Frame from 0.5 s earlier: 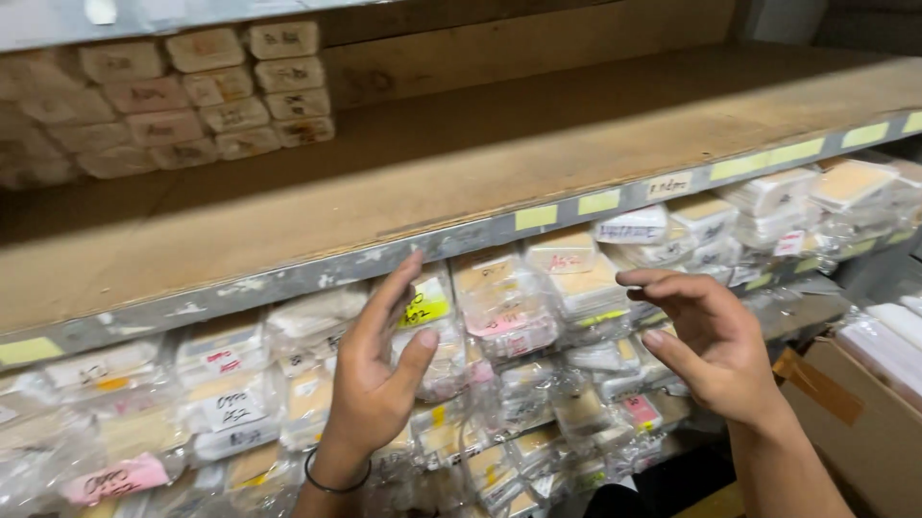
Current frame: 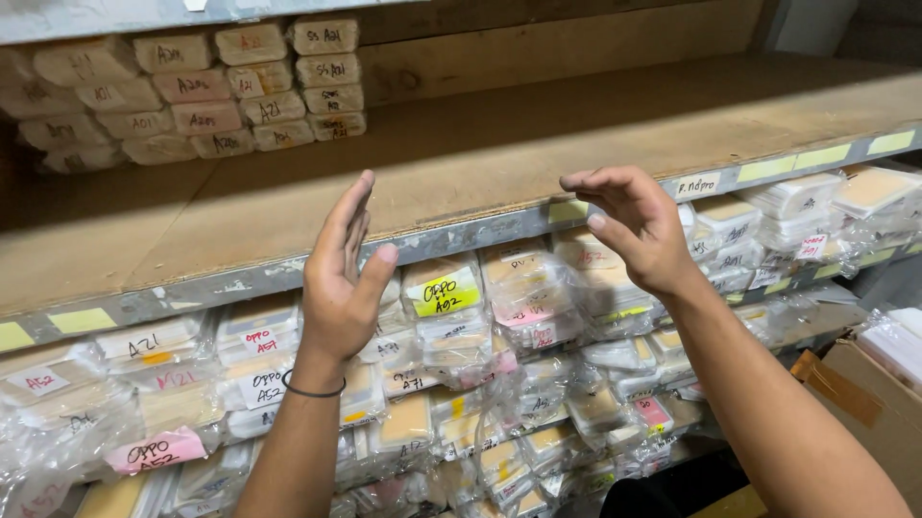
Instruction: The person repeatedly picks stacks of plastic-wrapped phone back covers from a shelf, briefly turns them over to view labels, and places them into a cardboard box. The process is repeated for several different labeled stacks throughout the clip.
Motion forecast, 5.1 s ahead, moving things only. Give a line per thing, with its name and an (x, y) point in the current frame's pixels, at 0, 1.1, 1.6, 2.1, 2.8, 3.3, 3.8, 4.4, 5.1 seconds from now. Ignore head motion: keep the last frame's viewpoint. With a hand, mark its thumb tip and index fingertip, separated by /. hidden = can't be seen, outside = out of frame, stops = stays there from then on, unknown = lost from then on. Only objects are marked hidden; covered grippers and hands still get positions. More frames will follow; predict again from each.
left hand: (394, 251)/(362, 182) (423, 229)/(398, 167) (468, 62)/(483, 66) outside/(627, 34) (834, 64)/(869, 85) (914, 170)/outside outside outside outside
right hand: (588, 221)/(590, 183) (572, 219)/(568, 188) (635, 133)/(623, 105) (823, 79)/(802, 67) outside unknown

